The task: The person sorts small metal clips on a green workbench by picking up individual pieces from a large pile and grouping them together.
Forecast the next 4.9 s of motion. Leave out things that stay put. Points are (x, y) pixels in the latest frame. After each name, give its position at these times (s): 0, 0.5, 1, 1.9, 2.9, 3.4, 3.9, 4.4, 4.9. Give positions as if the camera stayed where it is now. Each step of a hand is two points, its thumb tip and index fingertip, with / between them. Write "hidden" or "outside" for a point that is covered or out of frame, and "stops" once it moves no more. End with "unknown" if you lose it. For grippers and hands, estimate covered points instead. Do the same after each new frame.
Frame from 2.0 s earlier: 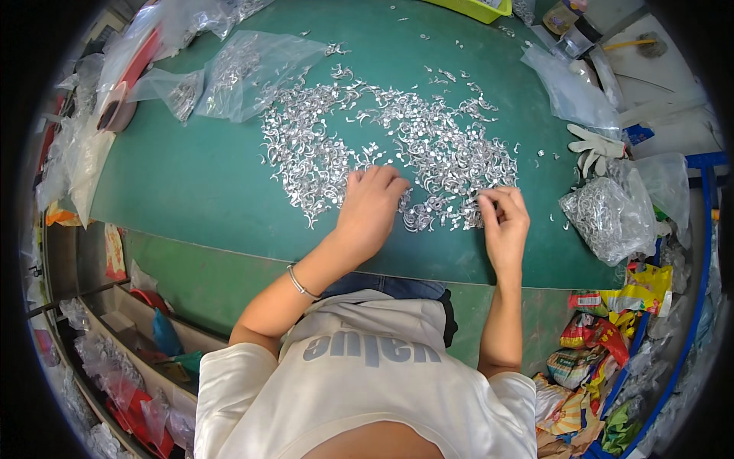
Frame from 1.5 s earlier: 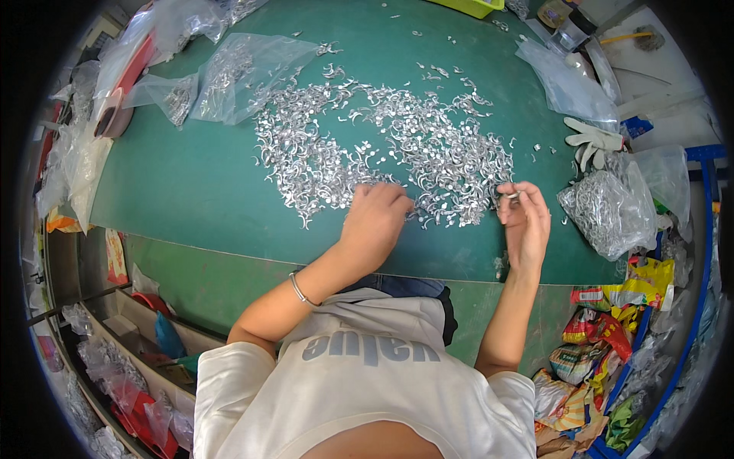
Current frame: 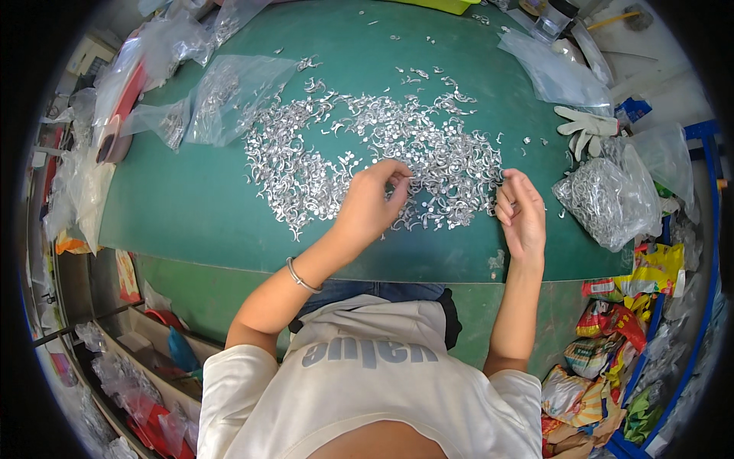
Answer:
bunch of small silver metal clips: (513, 204) (512, 184) (509, 195) (508, 194) (501, 203) (524, 200) (518, 175) (512, 154) (505, 136)
left hand: (402, 182)/(407, 169) (440, 170)/(441, 146) (433, 158)/(428, 151) (426, 168)/(437, 160) (444, 186)/(450, 183) (443, 166)/(440, 159) (406, 136)/(415, 139) (391, 149)/(400, 144) (399, 158)/(412, 153)
right hand: (506, 181)/(499, 177) (520, 164)/(513, 164) (486, 190)/(486, 184) (517, 177)/(507, 174) (485, 199)/(490, 189) (531, 182)/(524, 185) (504, 167)/(502, 160) (446, 204)/(433, 190) (491, 131)/(492, 131)

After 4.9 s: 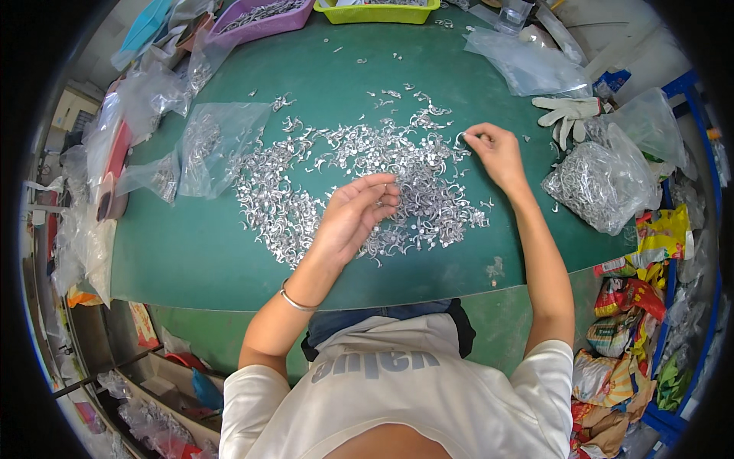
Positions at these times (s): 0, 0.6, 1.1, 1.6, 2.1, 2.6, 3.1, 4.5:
bunch of small silver metal clips: (485, 140) (540, 162) (526, 149) (472, 201) (486, 197) (485, 214) (483, 223) hidden
left hand: (381, 186)/(394, 178) (384, 185)/(398, 182) (380, 190)/(394, 180) (439, 199)/(446, 196) (436, 201)/(441, 196) (444, 208)/(447, 203) (445, 214)/(449, 208) (414, 200)/(428, 196)
right hand: (470, 139)/(471, 138) (539, 141)/(527, 127) (508, 139)/(508, 141) (448, 200)/(438, 190) (487, 185)/(468, 180) (451, 211)/(446, 193) (453, 215)/(450, 198) (497, 177)/(500, 168)

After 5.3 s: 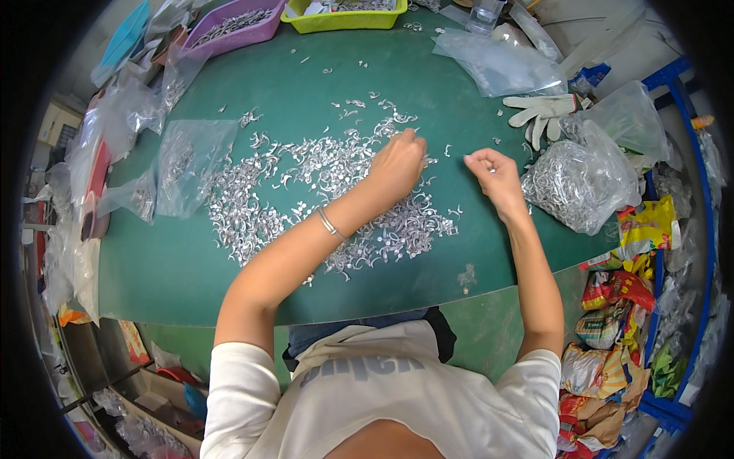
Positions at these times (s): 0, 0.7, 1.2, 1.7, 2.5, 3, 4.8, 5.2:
bunch of small silver metal clips: (491, 168) (491, 157) (491, 148) hidden hidden (465, 174) (450, 180) (452, 182)
left hand: (422, 160)/(419, 153) (422, 160)/(427, 150) (415, 167)/(421, 155) (434, 160)/(435, 139) (414, 150)/(422, 152) (413, 161)/(424, 164) (359, 148)/(382, 161) (382, 169)/(394, 165)
right hand: (468, 160)/(472, 163) (496, 114)/(505, 114) (486, 113)/(463, 116) (451, 137)/(444, 157) (435, 147)/(427, 156) (430, 167)/(429, 156) (421, 171)/(418, 163) (423, 174)/(419, 162)

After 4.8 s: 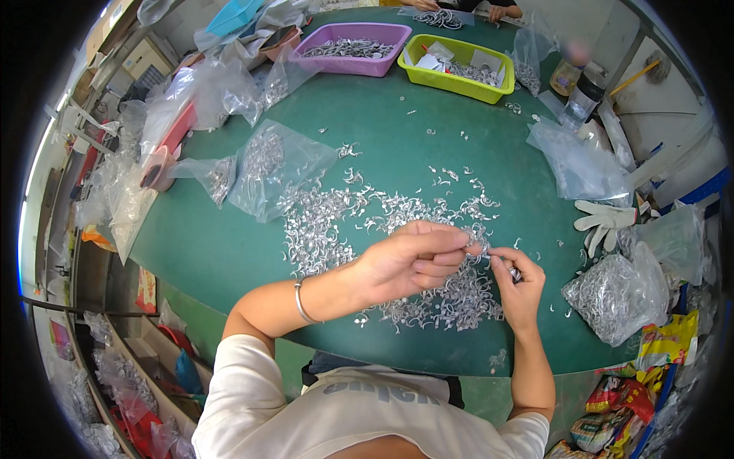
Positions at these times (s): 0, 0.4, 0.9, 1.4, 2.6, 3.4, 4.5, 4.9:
bunch of small silver metal clips: (514, 273) (515, 276) (501, 284) hidden hidden (508, 227) (508, 259) (494, 267)
left hand: (459, 235)/(473, 252) (469, 256)/(478, 254) (469, 273)/(469, 278) (467, 271)/(478, 273) (445, 249)/(450, 238) (443, 227)/(443, 220) (455, 234)/(454, 231) (450, 230)/(450, 233)
right hand: (492, 259)/(492, 250) (493, 262)/(493, 251) (478, 275)/(477, 267) (571, 236)/(572, 238) (517, 255)/(515, 257) (492, 218)/(496, 219) (505, 240)/(503, 241) (489, 242)/(474, 243)

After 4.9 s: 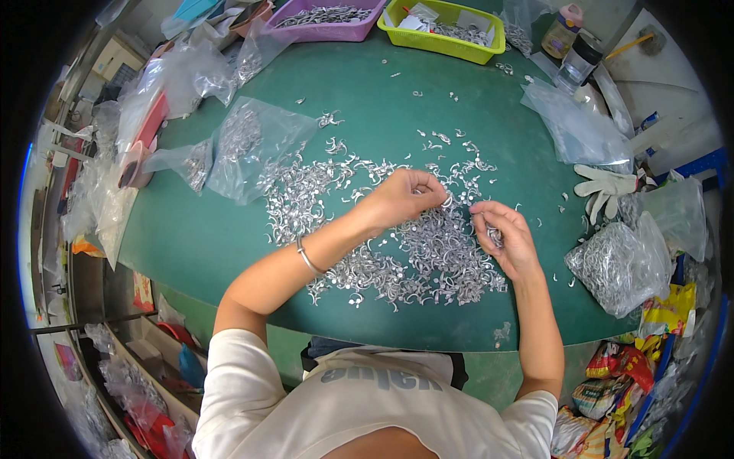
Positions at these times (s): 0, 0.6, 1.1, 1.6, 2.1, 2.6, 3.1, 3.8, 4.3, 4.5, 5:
bunch of small silver metal clips: (494, 235) (477, 241) (478, 241) (510, 228) (496, 203) (501, 221) (500, 222) (483, 202) (485, 222) (465, 224) (492, 226)
small bunch of curved silver clips: hidden hidden hidden hidden (411, 158) (400, 197) (397, 205) (393, 217) hidden hidden hidden
left hand: (445, 197)/(445, 200) (445, 215)/(448, 213) (352, 11)/(350, 18) (418, 172)/(419, 171) (429, 168)/(425, 163) (413, 195)/(422, 192) (434, 192)/(439, 180) (403, 198)/(417, 196) (400, 214)/(415, 224) (414, 209)/(420, 207) (420, 219)/(418, 211)
right hand: (487, 209)/(472, 210) (458, 235)/(458, 232) (459, 239)/(459, 237) (509, 203)/(500, 206) (473, 203)/(473, 201) (481, 218)/(480, 216) (494, 205)/(491, 208) (454, 200)/(453, 196) (460, 216)/(465, 213) (450, 222)/(461, 222) (479, 202)/(481, 208)

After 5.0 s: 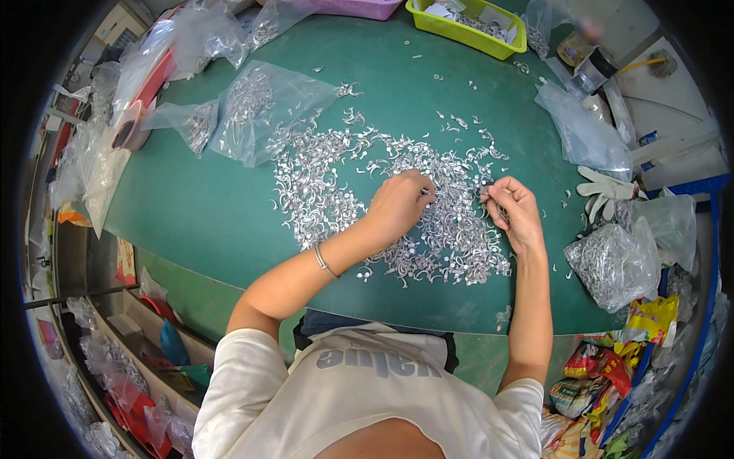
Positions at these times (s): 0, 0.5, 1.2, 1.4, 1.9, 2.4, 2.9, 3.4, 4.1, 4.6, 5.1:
bunch of small silver metal clips: (502, 212) (497, 195) (468, 200) (495, 199) (462, 235) (457, 214) (405, 206) (256, 96) hidden hidden hidden
small bunch of curved silver clips: hidden (414, 196) (408, 196) (405, 197) (424, 231) (434, 227) hidden hidden hidden hidden hidden
left hand: (432, 198)/(430, 190) (422, 173)/(437, 179) (415, 169)/(437, 176) (414, 167)/(431, 185) (444, 208)/(451, 232) (419, 203)/(443, 197) (393, 179)/(405, 175) (234, 82)/(239, 80) (374, 207)/(377, 199) (381, 210)/(382, 201) (368, 182)/(379, 179)
right hand: (492, 187)/(493, 193) (476, 188)/(473, 185) (454, 199)/(460, 195) (471, 194)/(473, 195) (447, 204)/(436, 206) (489, 182)/(457, 187) (469, 213)/(434, 203) (458, 192)/(447, 190) (446, 201)/(445, 198) (424, 189)/(426, 188) (426, 195)/(429, 194)

